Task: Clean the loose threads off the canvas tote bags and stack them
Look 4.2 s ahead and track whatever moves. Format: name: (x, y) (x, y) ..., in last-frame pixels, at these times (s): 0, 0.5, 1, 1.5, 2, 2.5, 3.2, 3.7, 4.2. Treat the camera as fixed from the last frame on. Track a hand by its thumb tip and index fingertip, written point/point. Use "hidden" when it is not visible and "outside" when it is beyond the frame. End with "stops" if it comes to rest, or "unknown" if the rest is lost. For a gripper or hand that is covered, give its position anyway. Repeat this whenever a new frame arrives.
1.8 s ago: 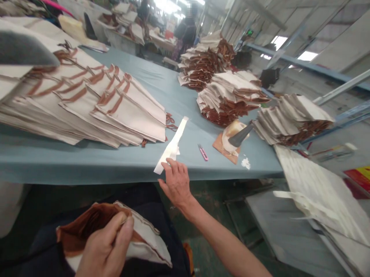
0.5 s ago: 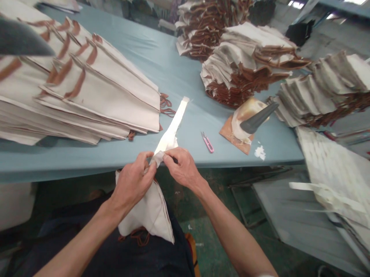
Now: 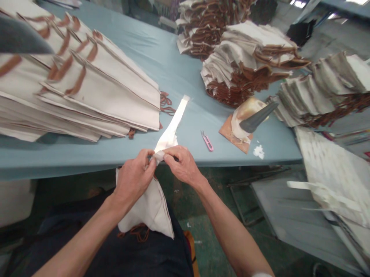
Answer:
cream canvas tote bag with brown lining: (147, 206) (147, 208) (145, 211) (145, 217) (144, 216) (147, 205) (150, 203) (134, 219) outside
white tape strip: (172, 129) (172, 129) (170, 133) (170, 133) (170, 130) (180, 107) (197, 65) (121, 153) hidden
left hand: (153, 159)/(153, 156) (153, 158)/(153, 156) (146, 164)/(147, 152) (147, 168)/(153, 157) (148, 166)/(155, 156) (147, 165)/(155, 158) (148, 167)/(156, 159) (140, 168)/(148, 158) (69, 250)/(103, 184)
right hand: (164, 157)/(166, 167) (162, 157)/(162, 165) (160, 156)/(160, 158) (163, 149)/(164, 153) (175, 124)/(174, 127) (191, 75)/(192, 79) (202, 52)/(198, 53) unknown

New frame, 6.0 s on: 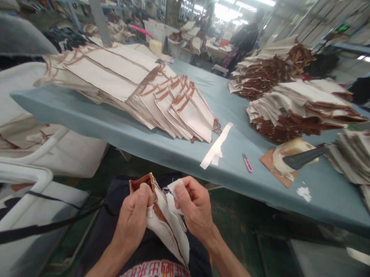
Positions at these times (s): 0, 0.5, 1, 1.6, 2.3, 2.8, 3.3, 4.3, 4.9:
cream canvas tote bag with brown lining: (162, 219) (150, 212) (145, 210) (142, 209) (143, 213) (143, 215) (142, 214) (140, 205) (139, 210)
white tape strip: (173, 196) (164, 222) (166, 231) (156, 215) (153, 210) (150, 213) (149, 214) (151, 211) (153, 227)
left hand: (147, 183)/(144, 211) (147, 230)/(144, 240) (144, 202)/(146, 214) (149, 201)/(159, 208) (148, 200)/(155, 214) (146, 199)/(145, 221) unknown
right hand: (174, 184)/(172, 197) (164, 207)/(163, 222) (164, 223)/(169, 233) (163, 203)/(165, 221) (158, 197)/(160, 209) (153, 200)/(155, 212) (154, 200)/(154, 212) (152, 203)/(160, 213) (146, 201)/(156, 209)

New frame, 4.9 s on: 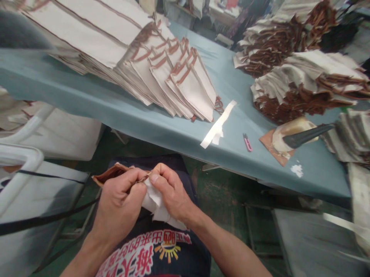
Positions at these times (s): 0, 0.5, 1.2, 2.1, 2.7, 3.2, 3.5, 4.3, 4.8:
cream canvas tote bag with brown lining: (139, 185) (156, 210) (148, 222) (148, 231) (151, 233) (163, 237) (171, 231) (171, 229) (154, 229)
white tape strip: (155, 200) (151, 206) (134, 228) (137, 223) (138, 228) (149, 227) (157, 226) (152, 231) (119, 260)
left hand: (140, 183)/(146, 198) (137, 184)/(145, 201) (123, 190)/(131, 198) unknown
right hand: (146, 176)/(156, 184) (153, 171)/(163, 170) (135, 198)/(153, 194) (145, 199)/(150, 199) (147, 210)/(147, 214) (164, 200)/(161, 210) (170, 200)/(175, 209) (166, 196)/(167, 206) (168, 198)/(168, 192)

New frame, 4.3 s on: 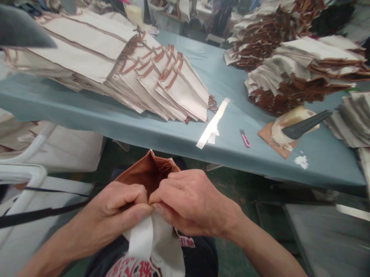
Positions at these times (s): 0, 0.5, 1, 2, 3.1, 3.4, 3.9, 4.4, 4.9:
cream canvas tote bag with brown lining: (161, 235) (147, 236) (145, 232) (140, 224) (134, 233) (124, 234) (121, 241) (124, 235) (135, 223)
white tape strip: (141, 239) (111, 270) (94, 214) hidden hidden hidden hidden hidden hidden
left hand: (147, 201)/(122, 221) (118, 220)/(88, 253) (107, 174)/(124, 184) (142, 185)/(145, 201) unknown
right hand: (152, 203)/(156, 212) (162, 203)/(161, 198) (167, 193)/(179, 195) (145, 196)/(163, 190) (138, 199)/(146, 200) (126, 202)/(141, 202) (113, 220)/(138, 209) (137, 196)/(133, 201) (151, 188)/(143, 198)

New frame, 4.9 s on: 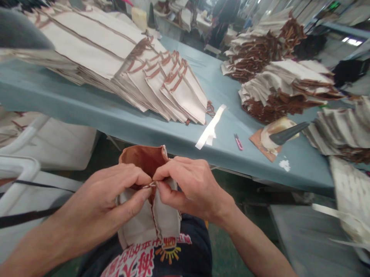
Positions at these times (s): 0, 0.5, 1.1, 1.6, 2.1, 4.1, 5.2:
cream canvas tote bag with brown lining: (149, 208) (148, 204) (146, 214) (150, 218) (150, 215) (144, 210) (154, 212)
left hand: (145, 185)/(146, 199) (143, 176)/(134, 194) (150, 168)/(123, 193) (142, 178)/(150, 185) (119, 185)/(150, 186) (110, 179)/(89, 200) (151, 177)/(153, 192)
right hand: (163, 176)/(156, 186) (153, 175)/(152, 177) (131, 196)/(156, 177) (149, 185)/(166, 186) (154, 187)/(159, 188) (166, 185)/(173, 186) (160, 194)/(169, 182)

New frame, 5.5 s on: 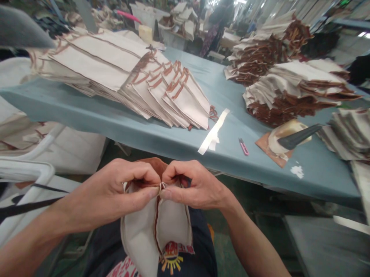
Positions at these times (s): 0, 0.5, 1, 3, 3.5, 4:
cream canvas tote bag with brown lining: (155, 218) (156, 218) (159, 218) (146, 223) (159, 214) (157, 211)
left hand: (152, 184)/(152, 200) (151, 179)/(154, 193) (146, 175)/(147, 189) (142, 189)/(135, 205) (157, 174)/(148, 196) unknown
right hand: (151, 202)/(170, 191) (162, 186)/(165, 187) (158, 184)/(164, 188) (152, 184)/(152, 191) (160, 182)/(171, 181) (157, 182)/(165, 180)

